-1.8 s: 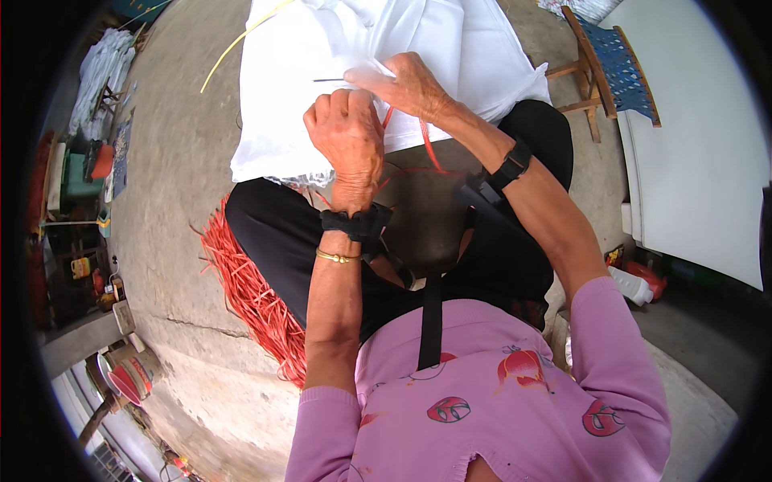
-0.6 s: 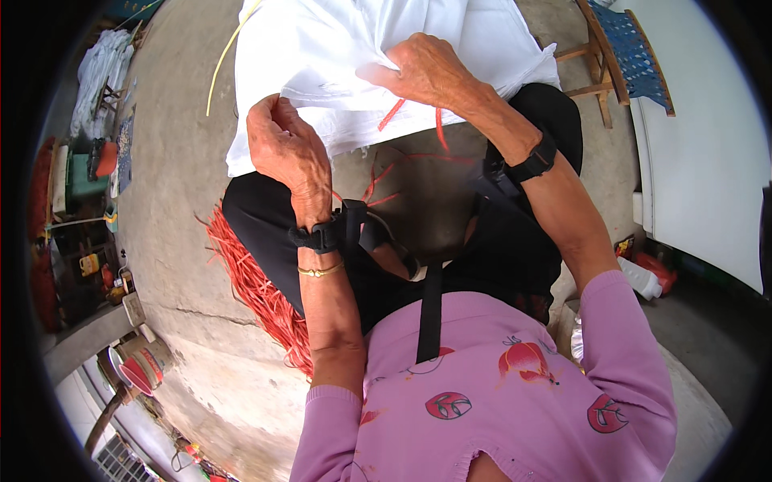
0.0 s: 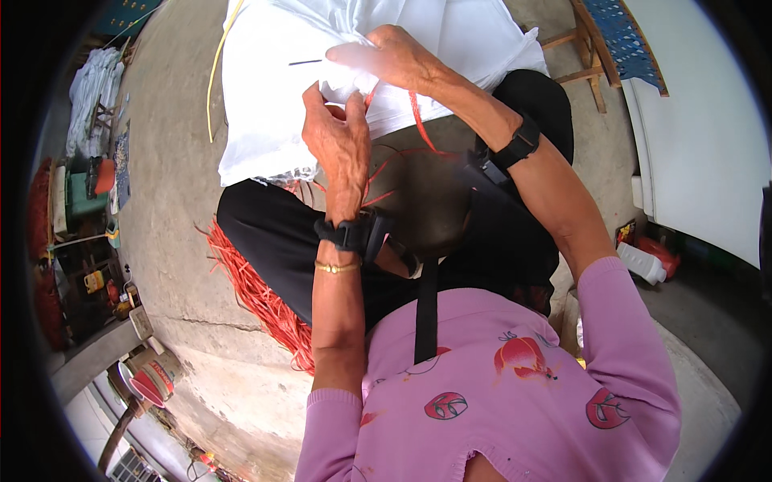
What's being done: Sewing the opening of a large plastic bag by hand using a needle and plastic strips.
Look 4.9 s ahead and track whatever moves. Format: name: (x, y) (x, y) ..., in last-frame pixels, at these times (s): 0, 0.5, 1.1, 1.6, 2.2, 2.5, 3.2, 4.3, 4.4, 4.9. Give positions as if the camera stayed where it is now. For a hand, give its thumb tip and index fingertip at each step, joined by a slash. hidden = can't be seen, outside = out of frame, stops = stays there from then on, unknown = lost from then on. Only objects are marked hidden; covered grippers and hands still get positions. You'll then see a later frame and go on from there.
white woven plastic bag: (332, 39) (328, 45) (338, 30) (348, 23) (348, 22) (340, 15) outside (347, 5) (322, 2) (326, 15)
long metal needle: (314, 60) (335, 77) hidden hidden hidden hidden hidden hidden (425, 177) hidden
red plastic strip: (421, 125) (434, 128) (441, 131) (439, 115) (448, 125) (451, 126) outside (399, 153) (370, 132) (469, 159)
left hand: (356, 94)/(329, 84) (292, 106)/(291, 96) (342, 69)/(342, 62) (325, 80)/(318, 72) (337, 61)/(334, 50) (356, 66)/(353, 42) (282, 26)/(326, 27) (328, 46)/(338, 44) (298, 42)/(302, 37) (300, 66)/(309, 63)
right hand: (333, 57)/(370, 72) (355, 68)/(398, 70) (346, 64)/(380, 64) (361, 44)/(405, 51) (369, 56)/(393, 50) (353, 46)/(364, 25) (369, 73)/(367, 85) (385, 75)/(391, 104) (441, 189)/(462, 221) (590, 272)/(587, 279)

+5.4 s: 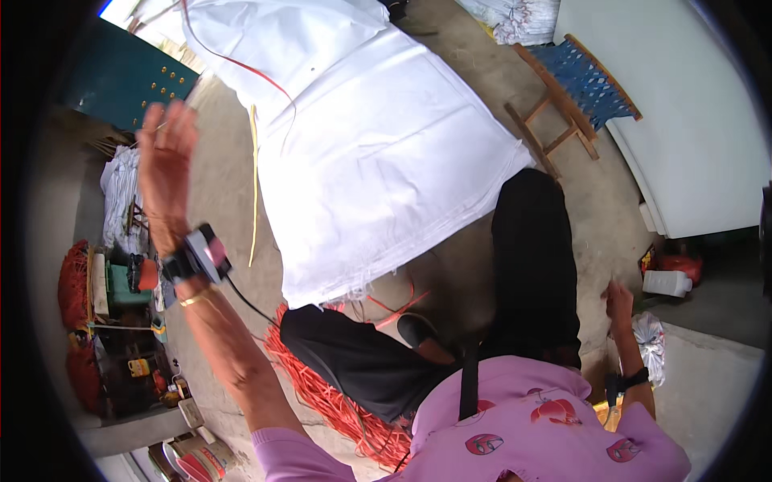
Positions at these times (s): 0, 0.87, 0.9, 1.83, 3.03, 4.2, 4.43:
red plastic strip: hidden (390, 309) (391, 310) (404, 307) (448, 261) (438, 289) (443, 308)
left hand: (142, 138)/(165, 111) (385, 290)/(387, 284) (389, 289)/(389, 285) (467, 293)/(465, 290) (454, 304)/(452, 296) (418, 274)/(428, 270) (404, 272)/(412, 269)
right hand: (610, 280)/(606, 294) (566, 256)/(572, 261) (567, 256)/(573, 260) (549, 243)/(556, 250) (486, 268)/(497, 269) (456, 302)/(469, 299) (454, 291)/(464, 291)

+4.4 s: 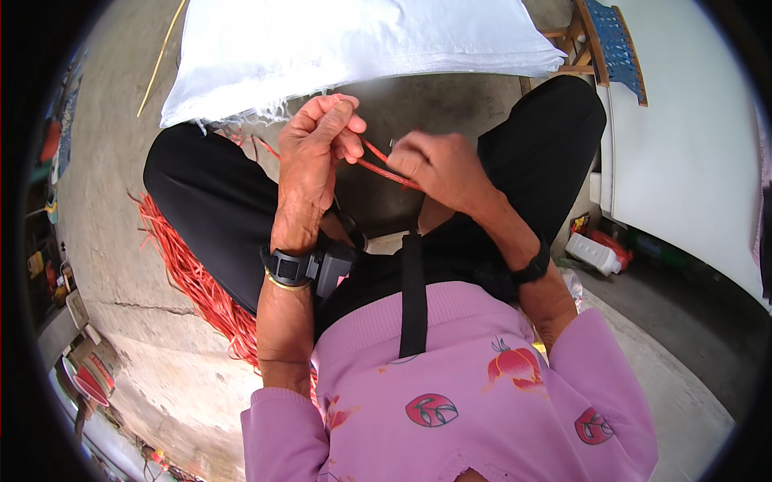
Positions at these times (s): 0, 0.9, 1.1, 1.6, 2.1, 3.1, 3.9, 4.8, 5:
white woven plastic bag: (338, 39) (338, 39) (338, 39) (338, 39) (338, 39) (338, 39) outside outside outside
long metal needle: hidden (400, 127) (399, 128) (402, 131) (431, 108) (506, 58) (488, 30) (495, 12) (528, 12)
red plastic strip: (380, 170) (399, 194) (399, 194) (411, 182) (411, 187) (413, 124) (468, 115) (475, 109) (476, 107)
left hand: (345, 102)/(356, 102) (398, 132)/(402, 136) (398, 132)/(401, 137) (399, 133)/(401, 138) (396, 131)/(399, 138) (365, 116)/(370, 124) (447, 54)/(436, 53) (457, 7)/(449, 11) (458, 1)/(450, 3)
right hand: (400, 152)/(409, 159) (418, 127)/(426, 138) (417, 129)/(428, 141) (416, 130)/(426, 142) (414, 137)/(422, 149) (486, 72)/(454, 104) (502, 30)/(519, 39) (489, 27)/(515, 33) (519, 30)/(543, 34)

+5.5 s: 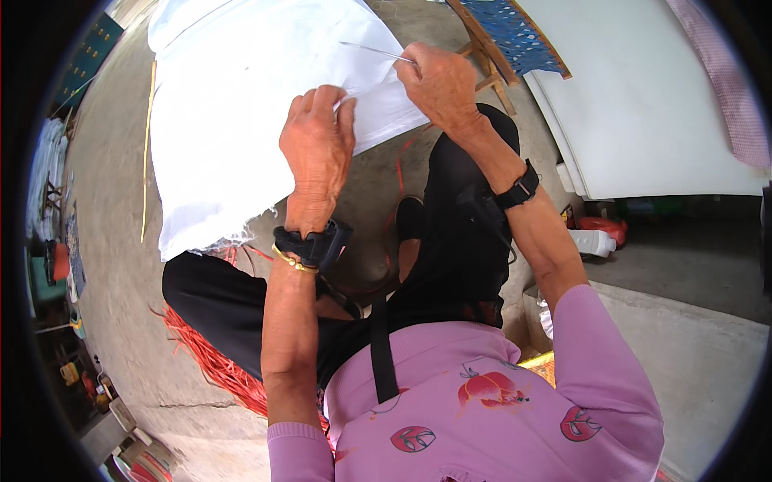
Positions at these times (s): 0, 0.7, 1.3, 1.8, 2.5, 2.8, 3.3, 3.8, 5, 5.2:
white woven plastic bag: (265, 96) (267, 92) (265, 101) (259, 103) (261, 105) (263, 103) (259, 111) (260, 108) stops
long metal needle: (380, 52) (367, 60) (333, 81) (304, 92) (334, 113) (331, 111) (313, 88) (340, 114) (298, 116) (297, 127)
red plastic strip: (401, 175) (402, 178) (396, 177) (373, 185) (382, 178) (381, 176) (376, 183) (395, 170) (370, 186) (372, 184)
left hand: (352, 96)/(342, 94) (330, 84)/(327, 89) (314, 89)/(326, 96) (307, 109)/(323, 110) (302, 120)/(306, 111) (305, 122)/(301, 105) (335, 136)/(309, 110) (282, 140)/(282, 132) (269, 156)/(269, 140) (266, 152)/(265, 140)
right hand: (403, 63)/(412, 65) (397, 79)/(397, 71) (368, 95)/(365, 82) (330, 121)/(329, 111) (361, 110)/(384, 121) (353, 109)/(382, 119) (337, 89)/(350, 112) (363, 109)/(392, 111) (314, 116)/(345, 133) (316, 122)/(351, 126)

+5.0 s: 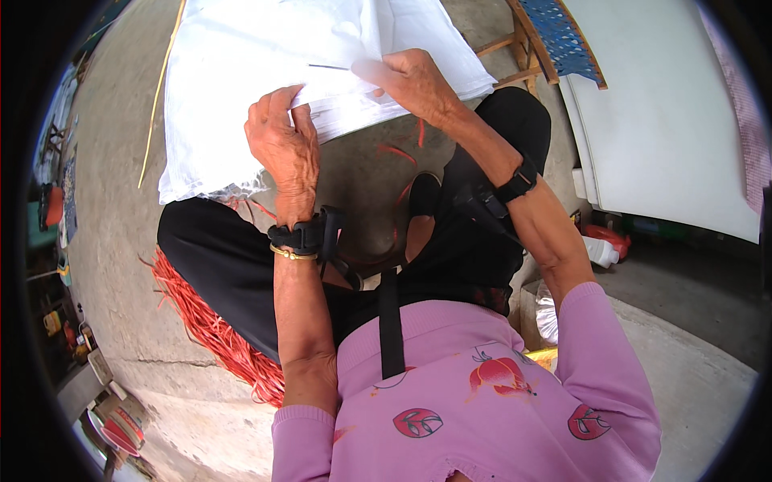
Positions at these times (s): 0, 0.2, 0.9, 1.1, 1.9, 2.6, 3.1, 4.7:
white woven plastic bag: (302, 60) (300, 59) (294, 53) (292, 51) (278, 59) (277, 55) (276, 50) (264, 64)
long metal needle: (338, 67) (334, 79) hidden hidden (274, 75) (275, 85) (255, 74) (270, 100)
red plastic strip: (402, 152) (403, 151) (408, 154) (407, 153) (376, 156) (387, 152) (371, 150) (367, 152)
left hand: (298, 104)/(301, 87) (296, 99)/(297, 86) (308, 86)/(308, 80) (303, 83)/(295, 78) (282, 105)/(281, 95) (251, 94)/(252, 82) (270, 102)/(270, 91) (235, 124)/(227, 102)
right hand: (357, 69)/(383, 94) (356, 77)/(391, 88) (343, 90)/(378, 80) (326, 102)/(356, 85) (284, 76)/(330, 80) (287, 98)/(330, 79) (266, 80)/(308, 85) (288, 83)/(332, 71)

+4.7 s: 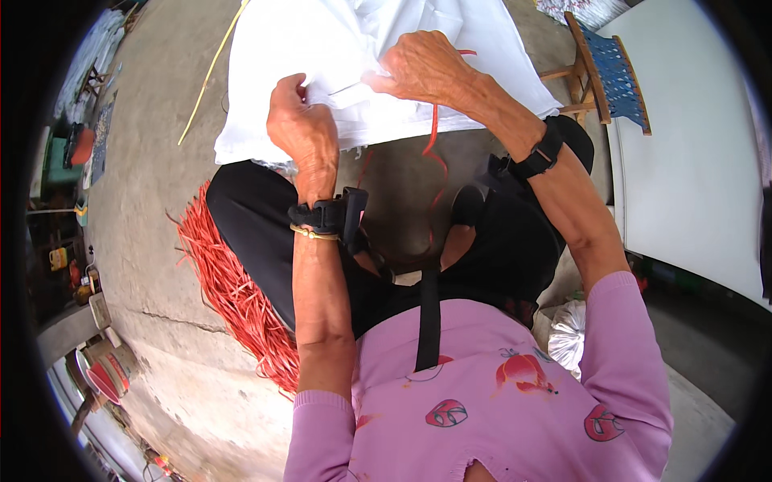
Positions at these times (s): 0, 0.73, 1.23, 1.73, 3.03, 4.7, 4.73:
white woven plastic bag: (350, 51) (352, 51) (356, 53) (353, 58) (355, 63) (367, 78) (368, 78)
long metal needle: (350, 87) hidden hidden (351, 70) hidden hidden hidden
left hand: (308, 101)/(304, 78) (371, 101)/(355, 91) (381, 101)/(367, 87) (362, 92)/(362, 86) (327, 93)/(326, 84) (350, 98)/(348, 89) (350, 99)/(348, 89)
right hand: (371, 74)/(414, 73) (362, 71)/(397, 84) (369, 68)/(396, 78) (377, 73)/(408, 86) (384, 80)/(419, 83) (388, 99)/(410, 99) (387, 99)/(410, 99)

